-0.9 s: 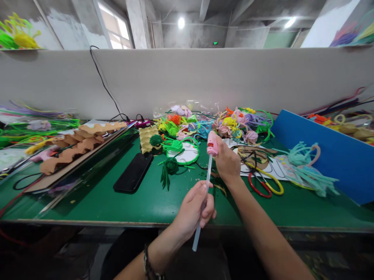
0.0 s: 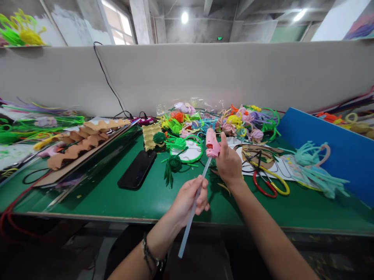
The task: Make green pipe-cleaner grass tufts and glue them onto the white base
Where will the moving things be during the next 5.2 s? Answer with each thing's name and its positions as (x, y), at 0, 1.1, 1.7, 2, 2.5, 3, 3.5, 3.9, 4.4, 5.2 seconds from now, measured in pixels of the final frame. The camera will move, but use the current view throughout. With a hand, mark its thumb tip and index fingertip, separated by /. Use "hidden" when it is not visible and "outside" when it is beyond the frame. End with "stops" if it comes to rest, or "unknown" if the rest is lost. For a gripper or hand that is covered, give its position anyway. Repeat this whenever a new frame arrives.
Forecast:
pink hot glue gun: (212, 143) (199, 150) (197, 152) (197, 153) (193, 157) (196, 154) (201, 154) (203, 153) (212, 149) (209, 164)
translucent glue stick: (195, 205) (208, 217) (209, 218) (207, 218) (216, 222) (221, 219) (231, 221) (201, 220) (221, 212) (191, 194)
left hand: (204, 173)/(205, 188) (206, 179)/(207, 186) (202, 172)/(205, 177) (200, 172)/(203, 178) (197, 173)/(207, 178) (207, 178)/(211, 179) (222, 195)/(224, 197) (204, 177)/(207, 180) (222, 179)/(228, 183) (202, 186)/(201, 194)
right hand: (219, 150)/(218, 135) (206, 157)/(206, 156) (205, 159)/(205, 158) (204, 159)/(204, 159) (198, 161)/(201, 162) (201, 162)/(202, 160) (205, 160)/(207, 160) (211, 159)/(211, 159) (220, 155)/(218, 156) (209, 167)/(204, 163)

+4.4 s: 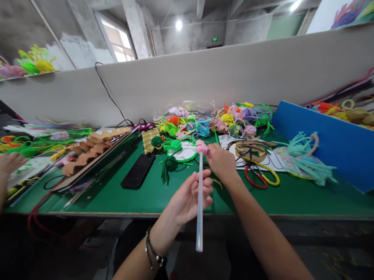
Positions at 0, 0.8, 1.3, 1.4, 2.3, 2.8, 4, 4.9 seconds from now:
pink hot glue gun: (202, 147) (201, 161) (208, 157) (208, 157) (208, 157) (208, 157) (204, 155) (207, 157)
translucent glue stick: (200, 198) (183, 188) (178, 190) (178, 190) (181, 186) hidden (182, 182) (184, 184)
left hand: (201, 171)/(208, 174) (192, 181)/(192, 188) (188, 181)/(192, 184) (189, 177)/(190, 184) (194, 163)/(195, 170) (196, 159)/(198, 168) (196, 167)/(200, 167) (188, 186)/(192, 184)
right hand: (209, 152)/(209, 153) (200, 164)/(196, 160) (193, 174)/(193, 176) (192, 174)/(191, 175) (197, 166)/(188, 163) (199, 167)/(188, 160) (209, 163)/(207, 156) (258, 175)/(254, 173)

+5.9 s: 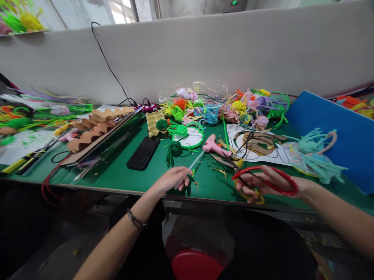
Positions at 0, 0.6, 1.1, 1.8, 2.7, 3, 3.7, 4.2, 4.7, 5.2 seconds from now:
translucent glue stick: (190, 169) (189, 169) (188, 168) (189, 169) (190, 168) (190, 169) (190, 169) (190, 168) (198, 157) (198, 157)
short glue stick offcut: hidden hidden hidden hidden hidden hidden hidden hidden (152, 142) (129, 142)
red and yellow scissors: (255, 180) (219, 165) (215, 163) (218, 165) (216, 163) (216, 164) (219, 165) (220, 162) (234, 169) (237, 177)
left hand: (189, 171)/(193, 176) (187, 170)/(190, 177) (186, 169)/(189, 176) (189, 170)/(190, 179) (188, 171)/(191, 180) (186, 171)/(191, 179) (187, 171)/(190, 179) (188, 172)/(188, 182) (146, 148)/(150, 150) (126, 146)/(128, 146)
right hand: (255, 165)/(241, 192) (212, 153)/(222, 177) (204, 161)/(218, 173) (206, 165)/(221, 176) (205, 155)/(220, 175) (201, 164)/(219, 173) (205, 168)/(221, 175) (210, 168)/(228, 172) (240, 162)/(235, 178) (247, 163)/(225, 187)

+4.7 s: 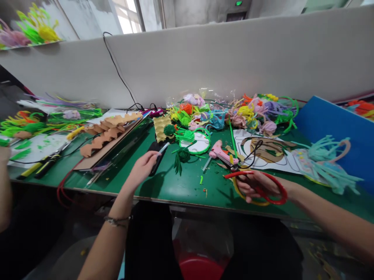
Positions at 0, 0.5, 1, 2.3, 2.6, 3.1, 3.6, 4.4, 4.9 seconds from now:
pink hot glue gun: (219, 152) (219, 152) (219, 152) (219, 152) (219, 152) (217, 150) (219, 141) (220, 126) (223, 136)
translucent glue stick: (207, 163) (207, 163) (207, 163) (207, 163) (208, 164) (208, 163) (210, 153) (215, 163) (232, 163)
short glue stick offcut: (162, 149) (138, 147) hidden hidden hidden hidden hidden hidden hidden
red and yellow scissors: (247, 180) (250, 190) (236, 180) (300, 185) (302, 185) stops
left hand: (157, 155)/(160, 156) (136, 151)/(137, 151) (155, 148)/(157, 146) (202, 177)/(201, 172) (206, 172)/(202, 175) (206, 167)/(203, 176) (206, 158)/(206, 169) (213, 164)/(219, 179) (224, 172)/(249, 197)
right hand: (254, 174)/(247, 188) (262, 178)/(238, 199) (226, 203)/(229, 175) (290, 184)/(301, 186) (269, 169)/(273, 168) (220, 157)/(221, 150) (227, 147)/(223, 144) (232, 141)/(225, 128) (225, 146)/(223, 141)

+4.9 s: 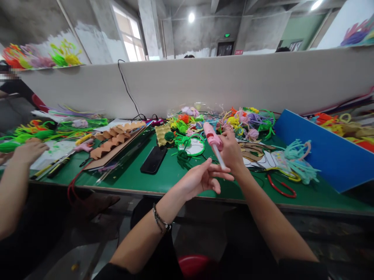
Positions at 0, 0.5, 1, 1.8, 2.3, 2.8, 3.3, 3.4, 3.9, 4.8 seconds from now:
pink hot glue gun: (212, 137) (218, 138) (220, 134) (214, 140) (213, 146) stops
dark green pipe-cleaner tuft: (183, 158) (183, 158) (185, 152) (175, 141) (172, 142) stops
left hand: (211, 159)/(227, 173) (177, 169)/(176, 154) (186, 157)/(185, 147) (175, 143)/(182, 142) (172, 148)/(179, 145) (170, 148)/(180, 145) (169, 145)/(180, 144) (168, 144)/(180, 143) (169, 140)/(182, 145) (168, 140)/(181, 145)
right hand: (213, 144)/(212, 141) (213, 147)/(213, 148) (215, 142)/(213, 143) (208, 150)/(206, 151) (206, 156)/(207, 158) (203, 156)/(207, 159) (204, 157)/(206, 158) (204, 158)/(206, 158) (202, 156)/(205, 157) (201, 156)/(204, 159)

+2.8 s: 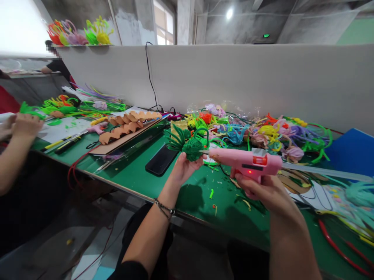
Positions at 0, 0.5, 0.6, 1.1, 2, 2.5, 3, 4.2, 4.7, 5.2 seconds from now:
pink hot glue gun: (248, 162) (247, 163) (245, 162) (243, 162) (245, 163) (249, 164) (244, 164) stops
dark green pipe-cleaner tuft: (189, 145) (192, 145) (193, 145) (199, 144) (194, 148) (201, 149) (197, 147) (194, 147) (200, 147) (198, 147)
left hand: (186, 153)/(200, 150) (185, 147)/(200, 148) (184, 145)/(200, 148) (185, 141)/(203, 151) (185, 140)/(200, 151) (190, 143)/(200, 155) (189, 144)/(200, 151) (187, 143)/(199, 151) stops
right hand: (233, 175)/(236, 179) (233, 177)/(235, 177) (232, 177)/(233, 176) (230, 174)/(231, 175) (229, 174)/(231, 177) (230, 173)/(238, 181) (225, 178)/(236, 181) (226, 175)/(233, 177) (225, 177)/(232, 178) (226, 173)/(232, 179)

